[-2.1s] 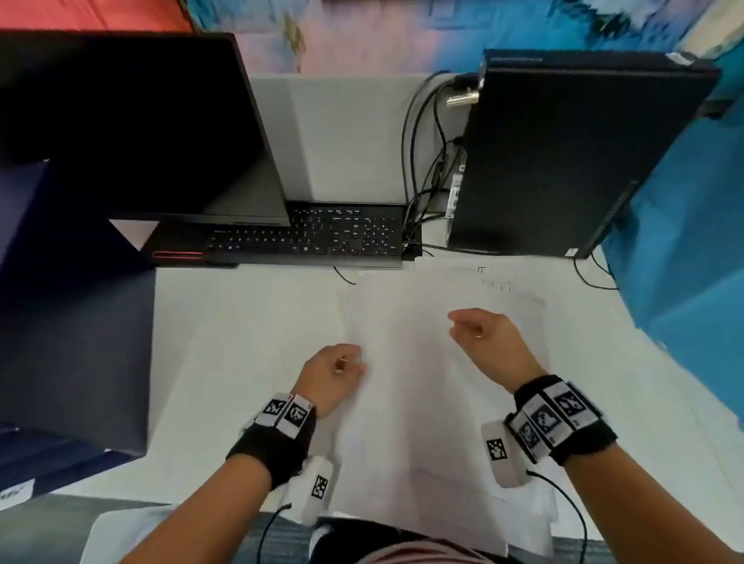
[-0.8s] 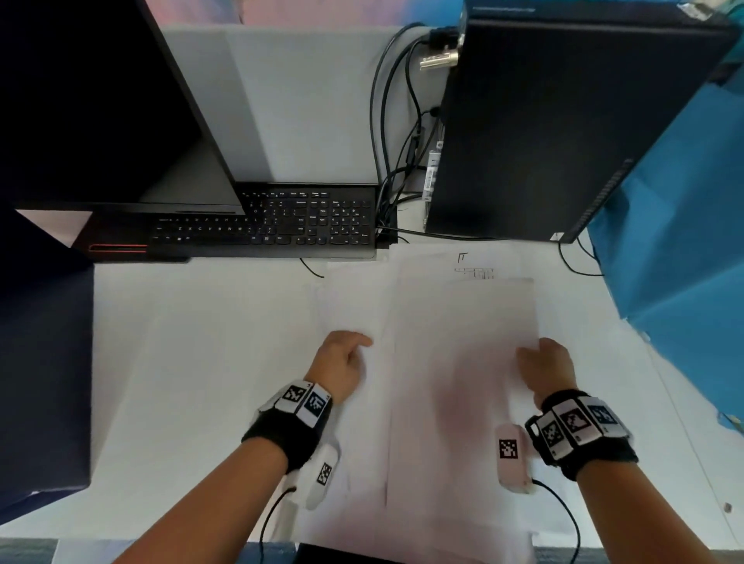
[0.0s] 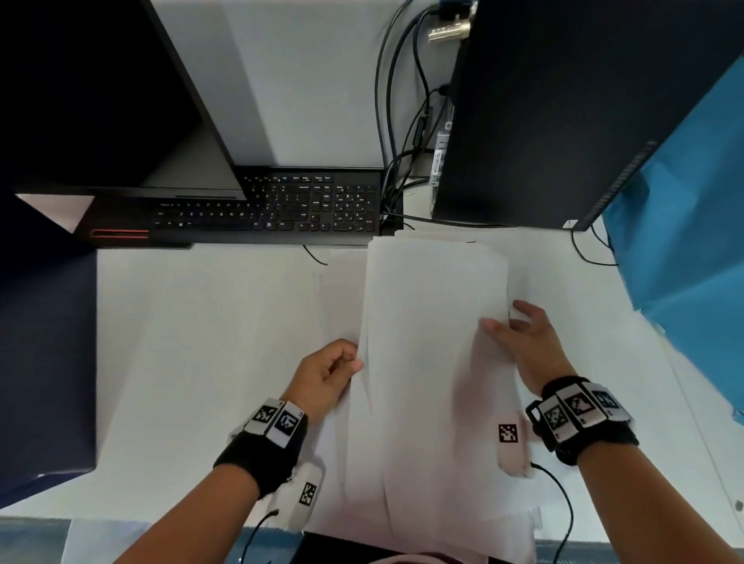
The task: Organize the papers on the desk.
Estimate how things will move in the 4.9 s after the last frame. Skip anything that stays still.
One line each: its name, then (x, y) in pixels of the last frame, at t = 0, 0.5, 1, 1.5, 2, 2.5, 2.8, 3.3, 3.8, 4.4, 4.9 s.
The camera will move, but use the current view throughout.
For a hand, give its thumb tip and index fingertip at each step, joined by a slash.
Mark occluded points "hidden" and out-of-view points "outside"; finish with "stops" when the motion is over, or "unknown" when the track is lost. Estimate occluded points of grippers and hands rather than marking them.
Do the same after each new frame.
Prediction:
blank white paper stack: (436, 378) (424, 407) (412, 373) (404, 394) (399, 323) (316, 259) (315, 256) (242, 363) (193, 358) (178, 325) (177, 322)
stack of printed sheets marked IT: (473, 275) (473, 275) (473, 275) (473, 275) (473, 275) (473, 275) (473, 275) (473, 275) (473, 275) (473, 275) (463, 347)
left hand: (360, 362)/(360, 370) (334, 287)/(329, 272) (329, 281)/(329, 280) (288, 277)/(307, 278) (325, 308)/(332, 308) (237, 295)/(219, 278) (239, 296)/(232, 274) (173, 422)/(149, 381) (110, 411)/(125, 372) (160, 384)/(149, 360) (396, 374)/(384, 361)
right hand: (485, 322)/(506, 308) (476, 345)/(475, 336) (467, 314)/(479, 301) (460, 342)/(458, 336) (457, 286)/(450, 281) (388, 257)/(395, 227) (374, 279)/(368, 248) (303, 346)/(307, 331) (251, 338)/(250, 312) (323, 319)/(315, 313) (496, 337)/(511, 310)

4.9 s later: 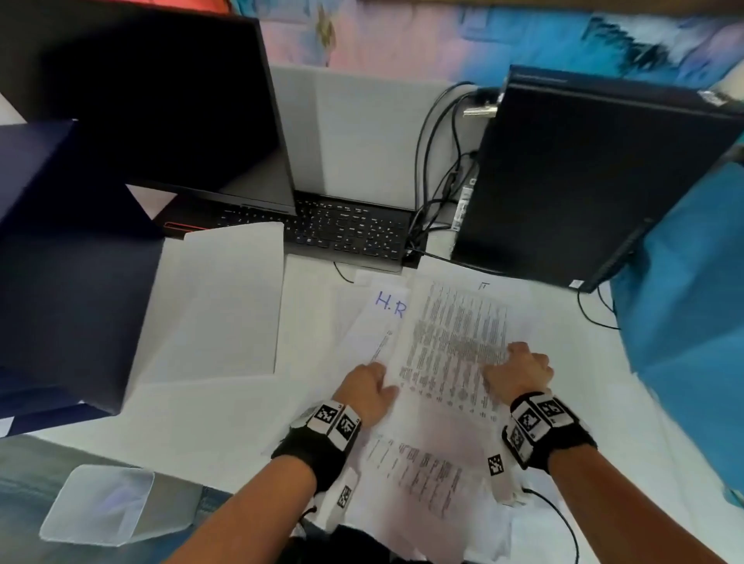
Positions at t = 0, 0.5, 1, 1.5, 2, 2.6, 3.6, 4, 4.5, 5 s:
stack of printed sheets marked IT: (453, 349) (455, 358) (444, 385) (445, 401) (444, 402) (447, 429) (465, 425) (464, 394) (466, 228) (444, 261)
left hand: (395, 383)/(386, 372) (397, 403)/(405, 406) (409, 402)/(393, 389) (397, 397)/(413, 394) (405, 398)/(399, 391) (408, 356)/(389, 326) (434, 369)/(406, 336) (422, 333)/(403, 314) (389, 265)/(378, 235) (378, 268)/(372, 242)
right hand: (492, 370)/(510, 349) (511, 361)/(526, 345) (504, 384)/(504, 380) (500, 374)/(513, 366) (505, 384)/(501, 371) (490, 389)/(498, 399) (509, 379)/(504, 360) (509, 362)/(503, 352) (534, 261)/(548, 242) (492, 291)/(505, 264)

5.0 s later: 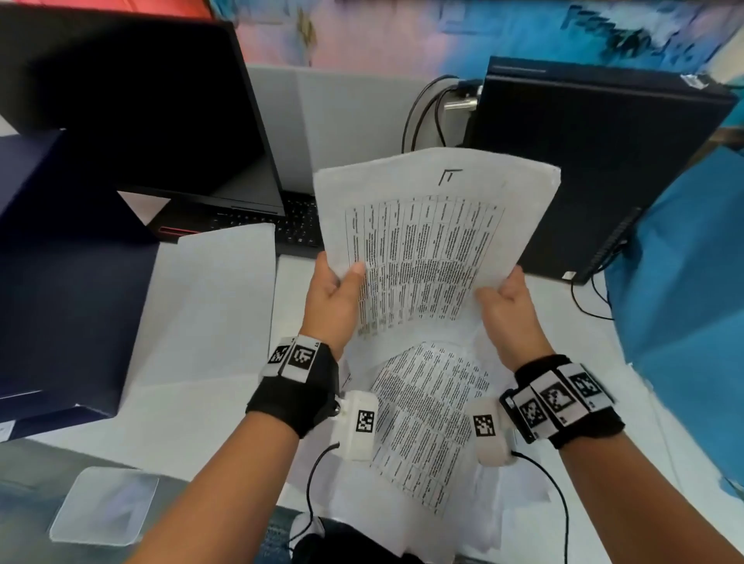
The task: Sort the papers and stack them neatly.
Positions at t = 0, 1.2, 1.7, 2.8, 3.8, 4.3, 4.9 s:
stack of printed sheets marked IT: (424, 256) (236, 337) (225, 335) (197, 338) stops
printed sheets marked HR: (424, 419) (424, 419) (424, 419) (408, 437) (440, 442) (449, 439) (406, 393)
left hand: (358, 264)/(352, 239) (183, 365)/(163, 339) (212, 371)/(197, 341) (343, 414)/(351, 406) (351, 403)/(366, 405) (381, 364)/(373, 358) (332, 357)/(342, 361)
right hand: (474, 284)/(488, 257) (264, 333)/(252, 321) (325, 326)/(322, 320) (482, 358)/(479, 357) (486, 340)/(493, 329) (491, 342)/(486, 332) (461, 327)/(463, 332)

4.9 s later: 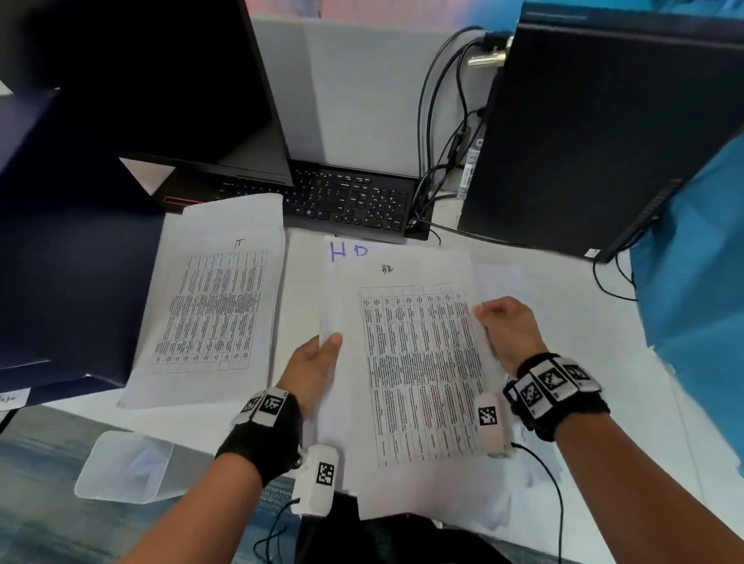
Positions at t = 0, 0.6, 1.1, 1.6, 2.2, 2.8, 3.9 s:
printed sheets marked HR: (418, 372) (379, 357) (278, 336) (253, 347) (225, 343) (208, 346) (208, 346)
stack of printed sheets marked Admin: (470, 302) (470, 302) (470, 302) (470, 302) (470, 302) (425, 384) (442, 381)
left hand: (342, 334)/(352, 338) (320, 351)/(304, 343) (161, 390)/(184, 361) (178, 376)/(168, 360) (289, 342)/(283, 328) (359, 365)/(368, 367) (364, 339)/(363, 342)
right hand: (475, 306)/(477, 310) (425, 331)/(424, 324) (310, 329)/(303, 323) (274, 333)/(268, 329) (377, 306)/(374, 308) (462, 339)/(484, 304) (508, 345)/(503, 346)

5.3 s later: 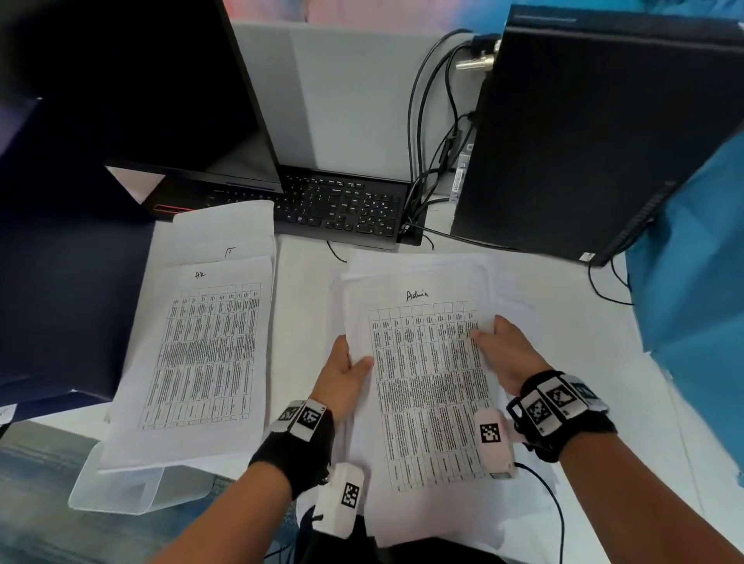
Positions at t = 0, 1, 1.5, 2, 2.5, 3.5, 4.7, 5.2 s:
stack of printed sheets marked Admin: (428, 393) (402, 252) (281, 333) (220, 383) (214, 386) (187, 382) (187, 382) (230, 387)
single printed sheet marked IT: hidden (372, 350) (372, 350) (372, 350) (372, 350) (431, 410) (311, 373) (318, 333)
left hand: (370, 354)/(367, 343) (324, 262)/(316, 242) (199, 353)/(211, 321) (165, 383)/(153, 355) (190, 371)/(172, 352) (374, 370)/(387, 376) (254, 349)/(252, 338) (218, 317)/(218, 322)
right hand: (474, 328)/(471, 323) (460, 265)/(459, 251) (342, 310)/(334, 288) (268, 364)/(267, 350) (282, 342)/(279, 341) (462, 347)/(464, 344) (378, 341)/(371, 330) (385, 308)/(392, 297)

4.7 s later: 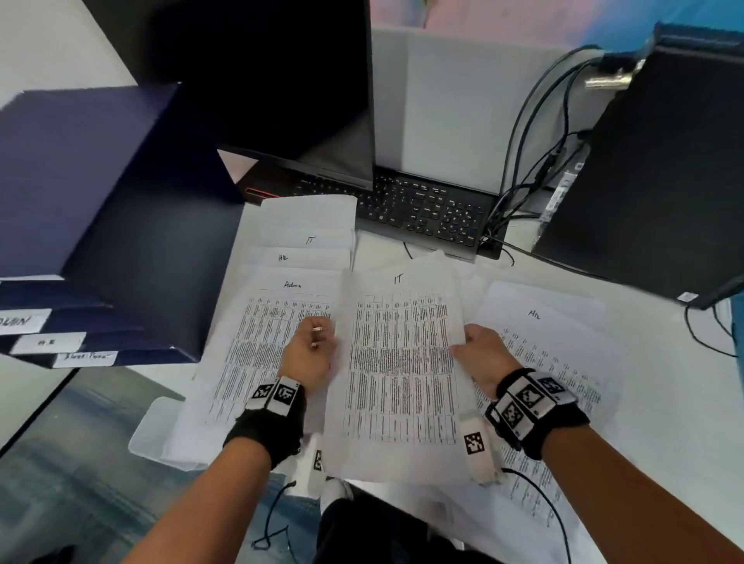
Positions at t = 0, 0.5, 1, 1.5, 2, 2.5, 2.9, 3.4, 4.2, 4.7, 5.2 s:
printed sheets marked HR: (296, 258) (296, 258) (294, 260) (274, 323) (235, 323) (247, 325) (269, 323) (293, 262) (311, 264) stops
stack of printed sheets marked Admin: (258, 355) (298, 369) (254, 352) (249, 365) (203, 364) (214, 365) (239, 370) (255, 351) (277, 369) stops
single printed sheet marked IT: (399, 370) (400, 332) (414, 333) (404, 321) (301, 305) (290, 301) (300, 306) hidden hidden hidden hidden
printed table sheets marked HR: (558, 366) (558, 366) (558, 366) (558, 366) (558, 366) (558, 366) (558, 366) (558, 366) (568, 419) (576, 431) (602, 444)
left hand: (334, 337)/(334, 326) (299, 301)/(297, 306) (331, 305)/(313, 298) (275, 295)/(273, 300) (223, 284)/(229, 283) (237, 286)/(244, 286) (269, 294)/(272, 298) (348, 325)/(334, 321) (445, 418)/(466, 421) (451, 371)/(457, 354) (486, 408)/(497, 412)
right hand: (452, 350)/(446, 337) (462, 318)/(467, 308) (471, 322)/(477, 322) (459, 311)/(461, 313) (355, 300)/(363, 291) (342, 294)/(347, 286) (357, 297)/(344, 293) (483, 324)/(476, 319) (611, 371)/(635, 351) (609, 383)/(608, 382) (611, 383)/(622, 381)

